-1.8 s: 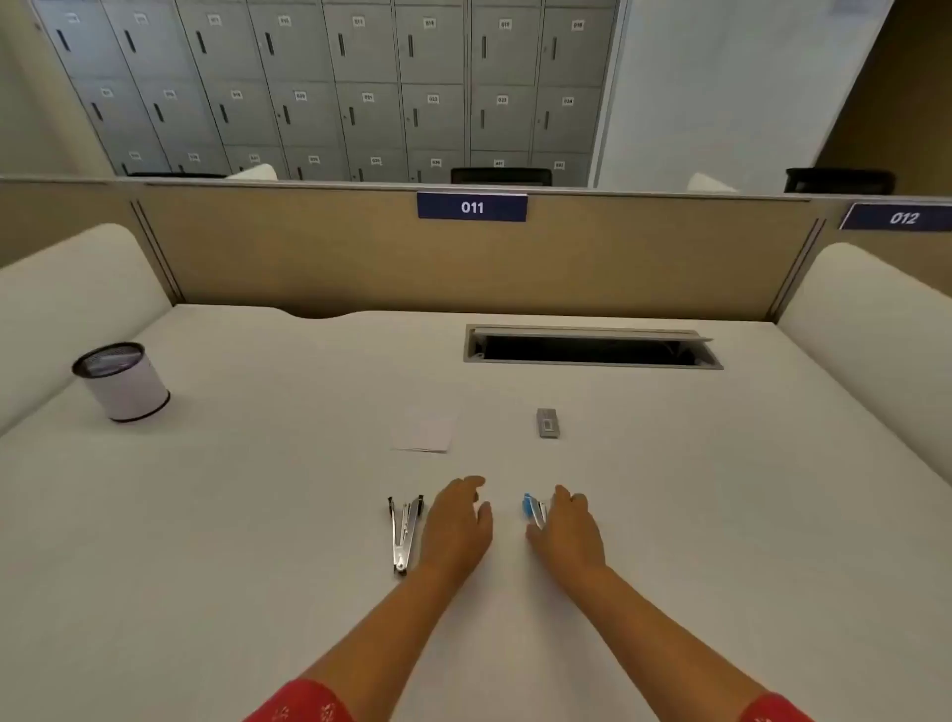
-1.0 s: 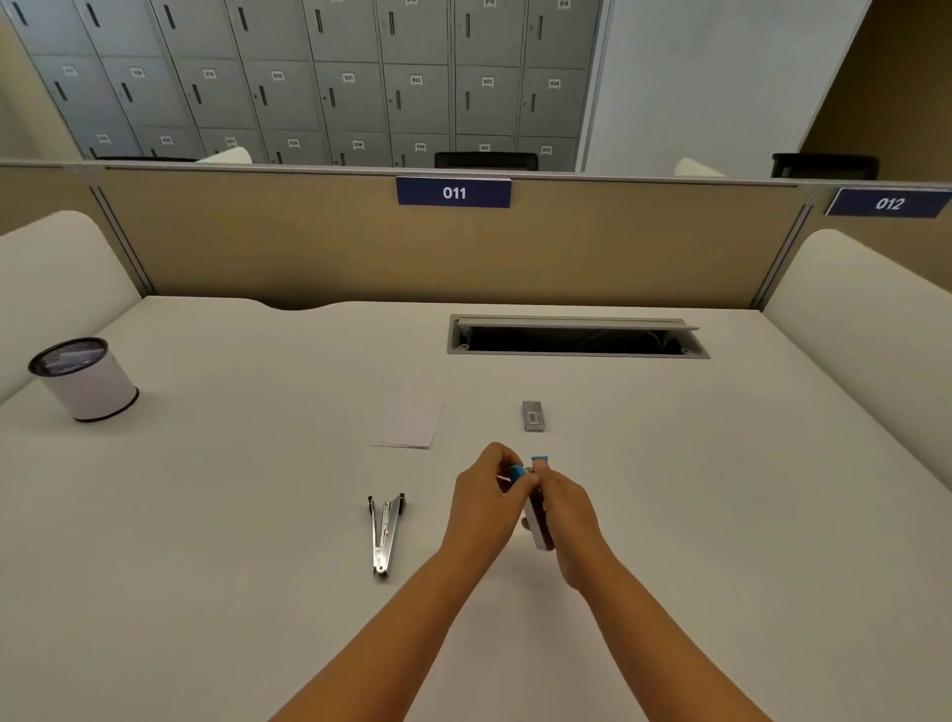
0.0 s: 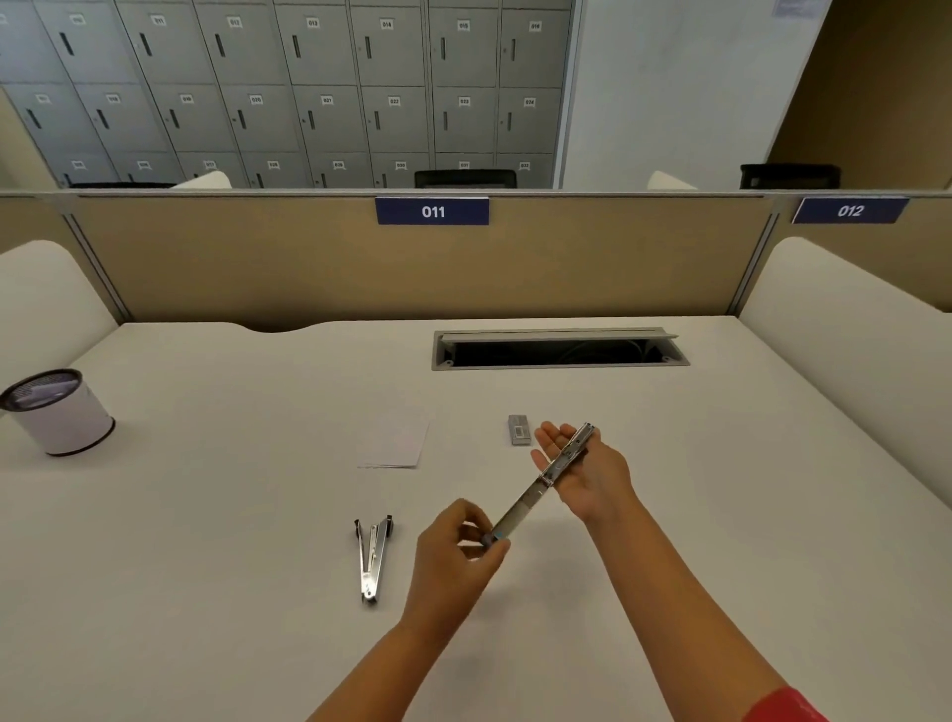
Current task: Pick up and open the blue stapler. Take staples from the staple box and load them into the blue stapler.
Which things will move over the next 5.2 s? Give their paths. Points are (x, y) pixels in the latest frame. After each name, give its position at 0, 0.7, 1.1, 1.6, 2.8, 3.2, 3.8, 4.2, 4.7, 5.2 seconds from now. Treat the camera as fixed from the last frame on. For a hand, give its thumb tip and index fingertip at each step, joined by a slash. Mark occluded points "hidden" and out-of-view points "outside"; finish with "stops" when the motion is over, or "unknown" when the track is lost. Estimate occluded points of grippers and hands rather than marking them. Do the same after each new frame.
blue and silver stapler: (541, 485) (497, 522) (498, 516) (496, 518) (500, 529) (492, 546) (479, 555) stops
small gray staple box: (519, 430) (519, 430) (519, 430) (519, 430) (519, 430) (519, 430) (520, 425) (491, 423) (488, 480) (486, 499)
left hand: (510, 537)/(495, 529) (514, 456)/(519, 519) (508, 480)/(518, 523) (498, 482)/(514, 479) (477, 547)/(493, 530) (478, 558)/(487, 513) (475, 533)/(457, 495) (457, 472)/(450, 460) (475, 478)/(484, 459) (480, 497)/(489, 475)
right hand: (587, 429)/(556, 430) (523, 457)/(504, 461) (524, 462)/(504, 470) (524, 469)/(511, 475) (565, 483)/(562, 475) (534, 453)/(535, 416) (514, 437)/(517, 414) (483, 438)/(488, 406) (494, 495)/(478, 462) (511, 516)/(483, 481)

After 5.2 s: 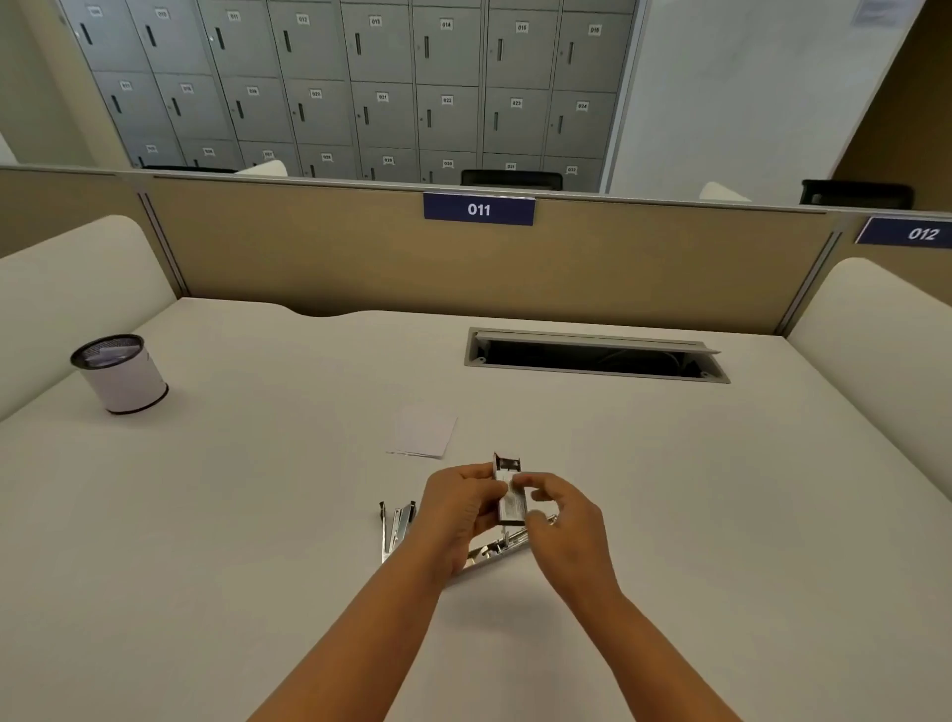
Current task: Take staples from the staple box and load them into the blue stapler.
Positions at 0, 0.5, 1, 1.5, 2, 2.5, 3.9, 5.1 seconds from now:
blue and silver stapler: (492, 551) (492, 551) (492, 551) (492, 551) (492, 551) (492, 551) (492, 551) (514, 541)
small gray staple box: (510, 493) (510, 498) (507, 497) (505, 498) (511, 498) (506, 495) (547, 437) (540, 433)
left hand: (504, 492)/(515, 471) (504, 503)/(518, 483) (499, 503)/(513, 482) (499, 504)/(513, 484) (503, 503)/(520, 483) (498, 492)/(507, 473) (470, 486)/(469, 475) (481, 539)/(490, 509)
right hand: (534, 514)/(509, 476) (523, 466)/(513, 468) (519, 455)/(517, 462) (519, 459)/(513, 446) (516, 455)/(515, 469) (507, 463)/(502, 466) (541, 459)/(548, 421) (543, 467)/(548, 449)

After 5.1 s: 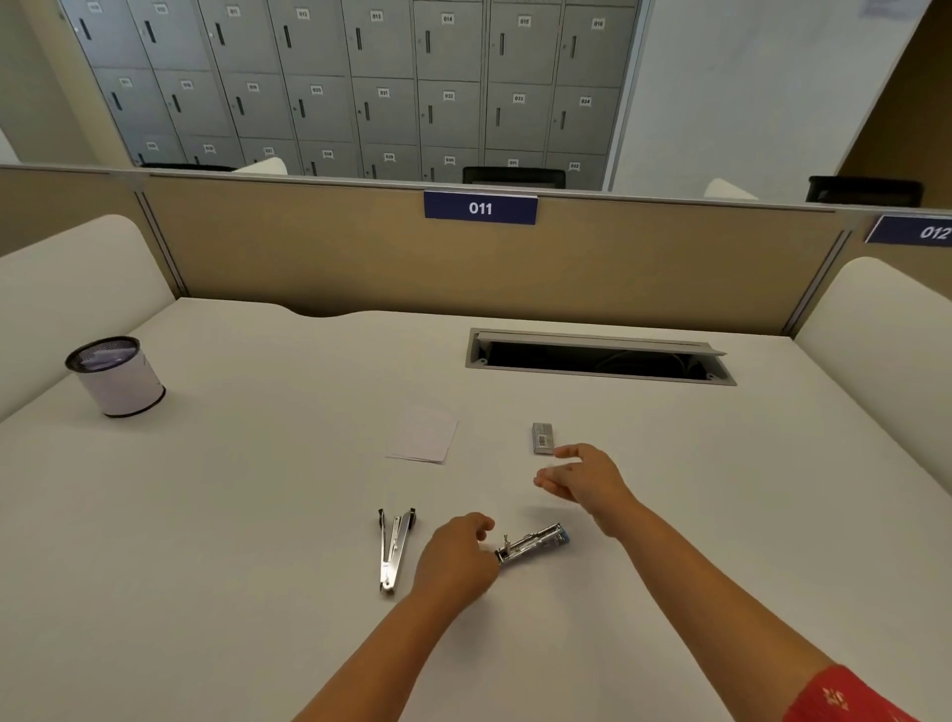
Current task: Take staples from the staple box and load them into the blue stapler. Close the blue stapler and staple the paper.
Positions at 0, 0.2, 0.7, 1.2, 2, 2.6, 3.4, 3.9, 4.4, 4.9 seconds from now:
blue and silver stapler: (516, 549) (508, 552) (506, 553) (505, 540) (506, 512) (506, 490) (511, 479) (530, 487) (526, 476) (541, 509)
small strip of staples: hidden (537, 493) (529, 516) (517, 528) hidden hidden hidden hidden hidden hidden
left hand: (483, 549)/(491, 517) (492, 562)/(486, 524) (497, 552)/(489, 546) (496, 535)/(492, 528) (466, 497)/(469, 498) (458, 453)/(471, 459) (461, 468)/(477, 469) (496, 499)/(493, 500) (531, 473)/(515, 448) (543, 489)/(553, 487)
right hand: (545, 475)/(551, 456) (536, 495)/(537, 488) (525, 524)/(531, 515) (515, 526)/(516, 525) (514, 544)/(544, 487) (489, 513)/(531, 488) (550, 472)/(541, 470) (562, 461)/(556, 453) (527, 465)/(535, 431) (573, 440)/(517, 456)

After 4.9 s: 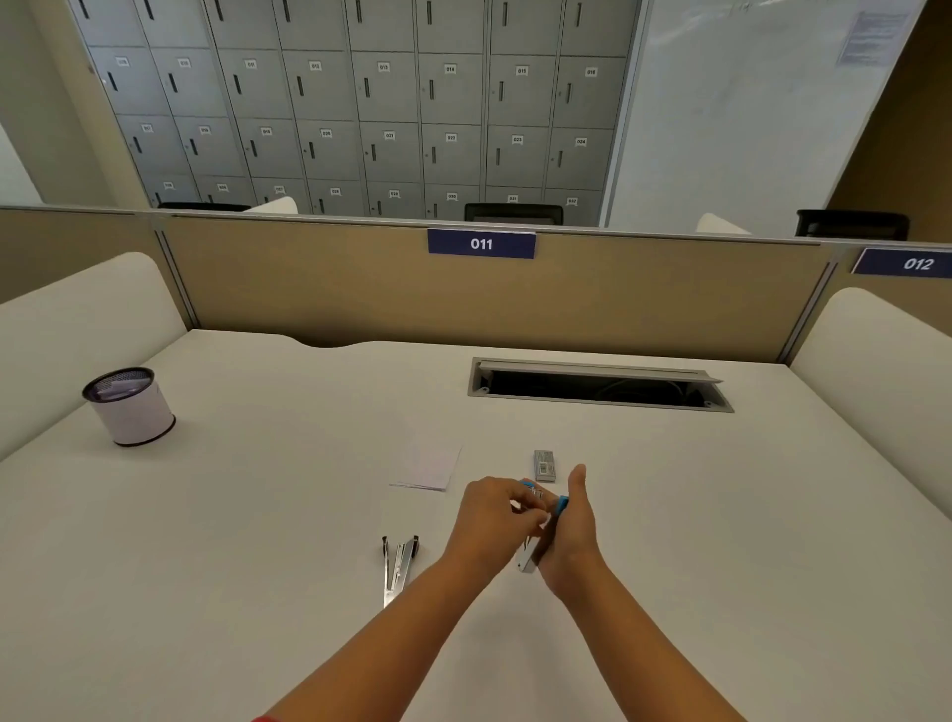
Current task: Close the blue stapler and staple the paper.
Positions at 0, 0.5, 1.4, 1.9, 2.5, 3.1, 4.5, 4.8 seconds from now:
blue and silver stapler: (541, 533) (548, 524) (550, 519) (549, 528) (544, 482) (534, 469) (545, 492) (568, 483)
small pale pink paper: (425, 467) (425, 467) (425, 467) (425, 467) (438, 452) (444, 438) (461, 436) (486, 477)
left hand: (543, 514)/(553, 511) (486, 530)/(492, 528) (487, 522)/(492, 522) (487, 523)/(493, 521) (432, 478)/(430, 474) (435, 465)/(430, 472) (443, 461)/(436, 454) (467, 494)/(465, 481)
right hand: (572, 466)/(518, 482) (552, 474)/(537, 480) (558, 463)/(530, 473) (551, 470)/(528, 500) (534, 494)/(529, 489) (530, 480)/(521, 473) (517, 464)/(524, 479) (528, 470)/(532, 470)

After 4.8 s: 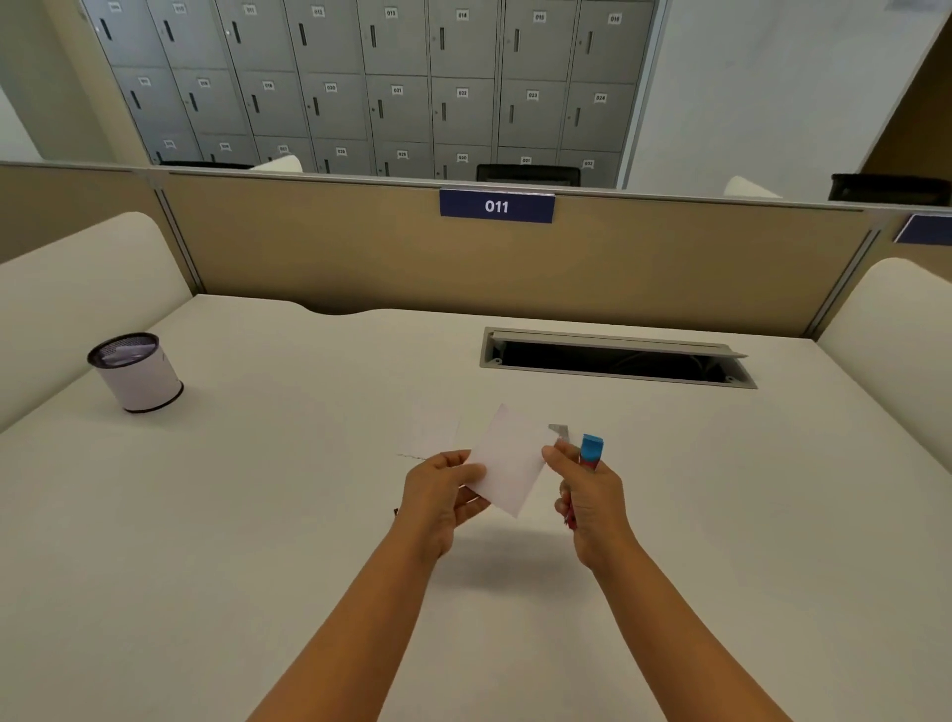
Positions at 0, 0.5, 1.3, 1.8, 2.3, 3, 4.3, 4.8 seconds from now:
blue and silver stapler: (588, 462) (550, 512) (545, 509) (561, 463) (561, 457) (573, 474) (560, 521) (566, 516)
small pale pink paper: (509, 459) (505, 478) (508, 479) (524, 493) (531, 503) (515, 489) (526, 467) (517, 448)
left hand: (481, 470)/(479, 457) (480, 458)/(488, 459) (493, 461)/(485, 458) (509, 469)/(509, 465) (525, 468)/(529, 468) (516, 439)/(515, 447) (506, 486)/(503, 451) (492, 458)/(494, 440)
right hand: (546, 448)/(550, 447) (547, 522)/(541, 497) (535, 531)/(532, 500) (530, 463)/(536, 468) (528, 467)/(535, 477) (536, 489)/(544, 497) (555, 466)/(522, 485) (575, 459)/(519, 477)

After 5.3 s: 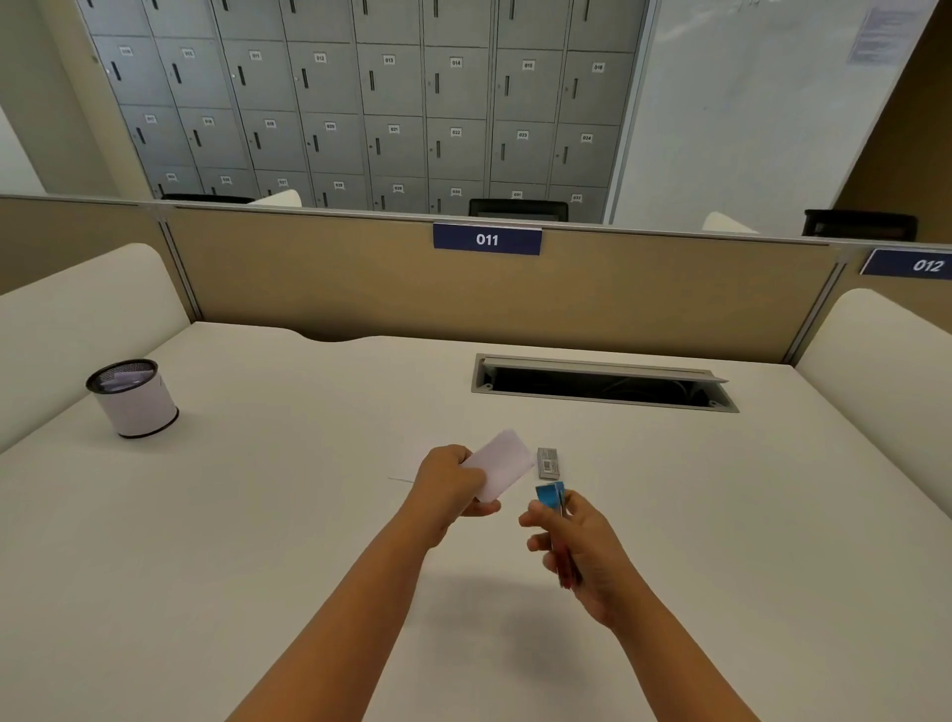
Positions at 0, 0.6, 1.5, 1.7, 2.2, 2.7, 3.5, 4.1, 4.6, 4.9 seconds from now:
blue and silver stapler: (558, 529) (548, 526) (538, 519) (542, 523) (546, 518) (576, 521) (602, 487) (638, 500) (633, 499) (644, 519)
small pale pink paper: (500, 464) (508, 463) (522, 477) (527, 482) (525, 476) (524, 472) (547, 491) (566, 477) (569, 487) (551, 493)
left hand: (481, 480)/(482, 472) (496, 492)/(491, 471) (513, 492)/(499, 471) (518, 498)/(503, 477) (515, 493)/(504, 472) (501, 492)/(500, 463) (529, 492)/(538, 491) (538, 468)/(536, 480) (545, 475)/(540, 491) (520, 484)/(520, 502)
right hand: (526, 501)/(527, 496) (554, 481)/(523, 501) (527, 473)/(519, 477) (529, 477)/(527, 478) (537, 474)/(518, 480) (580, 475)/(556, 479) (548, 502)/(554, 457) (586, 472)/(597, 466) (590, 472)/(598, 478) (622, 464)/(610, 472)

